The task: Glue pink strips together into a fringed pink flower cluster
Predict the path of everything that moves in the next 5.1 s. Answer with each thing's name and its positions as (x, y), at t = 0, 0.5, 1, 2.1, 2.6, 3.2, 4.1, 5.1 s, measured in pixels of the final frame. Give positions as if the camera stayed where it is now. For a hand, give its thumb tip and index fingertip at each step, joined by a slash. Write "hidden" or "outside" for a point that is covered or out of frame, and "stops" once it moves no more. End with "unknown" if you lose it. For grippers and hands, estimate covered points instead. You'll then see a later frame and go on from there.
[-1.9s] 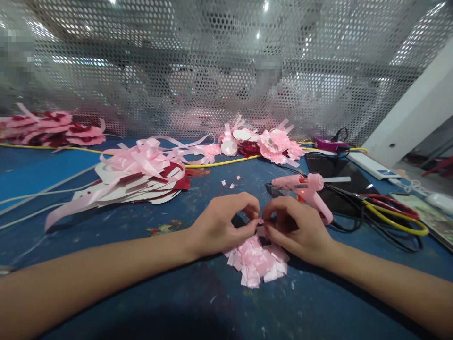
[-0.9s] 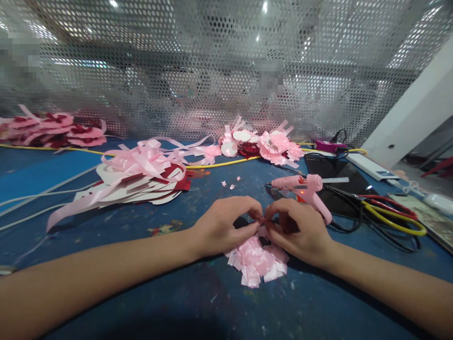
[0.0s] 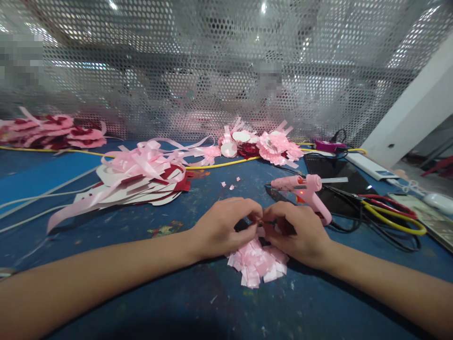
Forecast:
small folded pink ribbon petal: (260, 225) hidden hidden (223, 186) (223, 186) (223, 186) (223, 186) hidden
left hand: (255, 224)/(261, 222) (261, 229)/(277, 216) (248, 195)/(249, 193) (227, 166)/(227, 167) (229, 167)/(229, 166) (231, 172)/(229, 167) (266, 215)/(268, 217) (230, 179)/(230, 178)
right hand: (268, 224)/(267, 223) (267, 219)/(274, 219) (266, 220)/(274, 228) (266, 223)/(270, 232) (255, 268)/(251, 248) (256, 253)/(254, 250) (269, 231)/(259, 228) (253, 261)/(252, 249)

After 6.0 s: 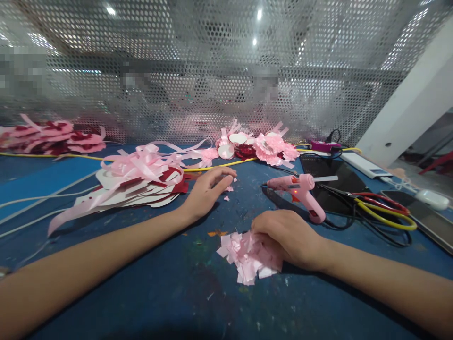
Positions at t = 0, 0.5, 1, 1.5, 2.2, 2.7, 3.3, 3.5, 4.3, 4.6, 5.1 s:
small pink ribbon piece: hidden hidden hidden hidden hidden (246, 219) (255, 216) (256, 214) (263, 213) (261, 212) (260, 212)
left hand: (233, 177)/(238, 179) (259, 230)/(259, 220) (257, 235)/(261, 229) (253, 240)/(270, 235) (265, 235)/(268, 228) (254, 203)/(248, 199) (261, 222)/(256, 203) (261, 222)/(255, 201) (264, 219)/(272, 215) (264, 220)/(263, 220) (265, 229)/(268, 230)
right hand: (260, 234)/(254, 239) (261, 226)/(265, 233) (260, 233)/(266, 235) (262, 232)/(268, 232) (263, 228)/(268, 230) (255, 228)/(258, 219) (258, 219)/(260, 219) (258, 218)/(257, 219) (267, 214)/(262, 212) (262, 216)/(265, 220) (253, 241)/(257, 238)

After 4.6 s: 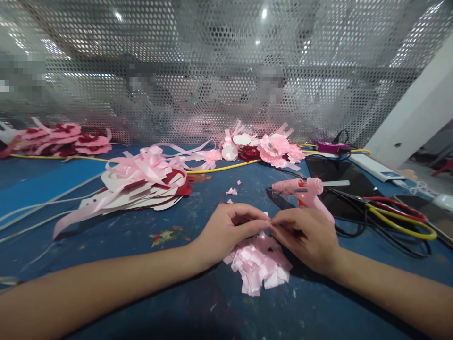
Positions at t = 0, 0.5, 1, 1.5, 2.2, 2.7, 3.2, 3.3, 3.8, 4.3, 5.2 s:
left hand: (271, 226)/(270, 225) (272, 236)/(275, 238) (232, 180)/(231, 185) (236, 189)/(246, 181) (230, 190)/(238, 195) (237, 184)/(238, 193) (228, 180)/(234, 178) (237, 188)/(241, 186) (263, 224)/(260, 212) (260, 219)/(257, 202) (263, 217)/(253, 199)
right hand: (269, 222)/(272, 225) (259, 248)/(263, 245) (259, 251)/(259, 252) (259, 255)/(273, 258) (265, 228)/(262, 228) (269, 220)/(263, 212) (269, 217)/(268, 217) (268, 217)/(268, 218) (266, 219)/(270, 221) (265, 224)/(264, 217) (268, 225)/(269, 224)

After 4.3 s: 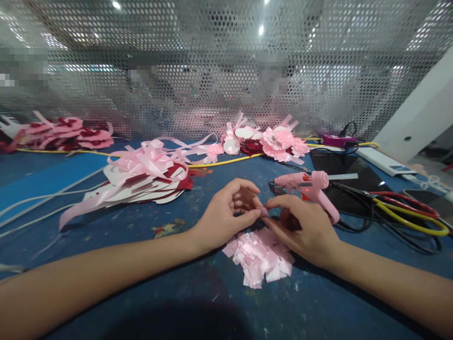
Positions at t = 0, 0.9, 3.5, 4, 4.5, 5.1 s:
pink hot glue gun: (311, 185) (311, 185) hidden (313, 186) (296, 186) (296, 186)
small pink ribbon piece: (263, 212) (262, 209) (252, 198) (253, 197) (254, 200) (255, 203)
left hand: (262, 213)/(258, 195) (264, 211)/(255, 193) (253, 198)/(245, 185) (253, 199)/(245, 186) (256, 200)/(247, 187) (257, 203)/(250, 189)

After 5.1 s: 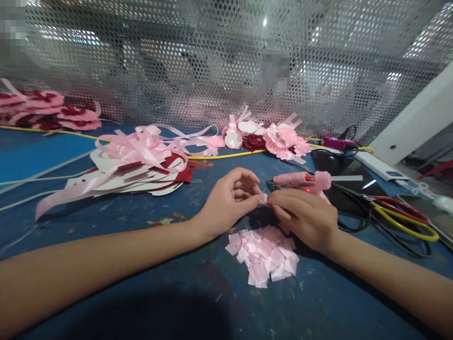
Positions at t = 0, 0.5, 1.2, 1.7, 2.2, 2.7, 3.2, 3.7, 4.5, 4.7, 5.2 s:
small pink ribbon piece: (263, 199) (265, 201) (270, 202) (273, 205) (272, 203) (272, 204) (270, 208) (268, 219) (267, 216) (260, 206) (244, 186)
left hand: (265, 200)/(258, 185) (268, 201)/(259, 188) (263, 202)/(264, 191) (269, 209)/(270, 208) (268, 209)/(269, 210) (270, 209)/(268, 200) (263, 211)/(267, 187) (261, 218)/(272, 213) (261, 214)/(269, 204) (264, 210)/(270, 187) (270, 224)/(282, 221)
right hand: (276, 207)/(268, 205) (278, 207)/(271, 208) (280, 207)/(275, 212) (280, 211)/(275, 216) (279, 209)/(276, 212) (279, 212)/(296, 209) (275, 215)/(288, 209) (275, 222)/(281, 229) (277, 221)/(279, 232) (279, 214)/(285, 225) (276, 213)/(286, 222)

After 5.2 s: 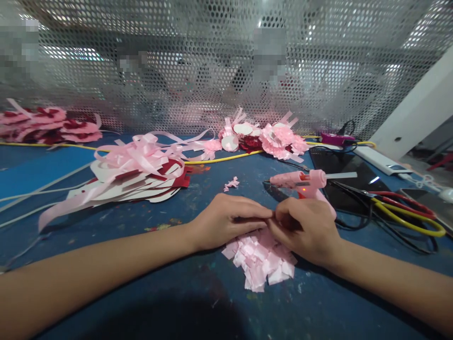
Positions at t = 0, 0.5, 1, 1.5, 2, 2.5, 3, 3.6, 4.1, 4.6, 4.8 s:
small pink ribbon piece: (239, 189) (227, 174) hidden hidden hidden hidden hidden hidden hidden hidden hidden
pink satin ribbon square: hidden hidden hidden hidden hidden (265, 222) (268, 212) (272, 213) (272, 214) (270, 218) (275, 216)
left hand: (264, 227)/(277, 223) (228, 158)/(233, 166) (235, 173)/(227, 158) (232, 167)/(229, 164) (235, 165)/(236, 169) (253, 194)/(256, 194) (270, 222)/(266, 203) (271, 228)/(274, 223) (259, 230)/(270, 240) (277, 231)/(270, 224) (275, 222)/(271, 221)
right hand: (271, 215)/(281, 224) (266, 220)/(277, 229) (267, 221)/(276, 231) (258, 237)/(262, 230) (263, 271)/(254, 253) (265, 227)/(275, 228) (267, 214)/(279, 216) (271, 216)/(276, 222) (270, 218)/(274, 225) (269, 221)/(275, 227) (272, 221)/(277, 230)

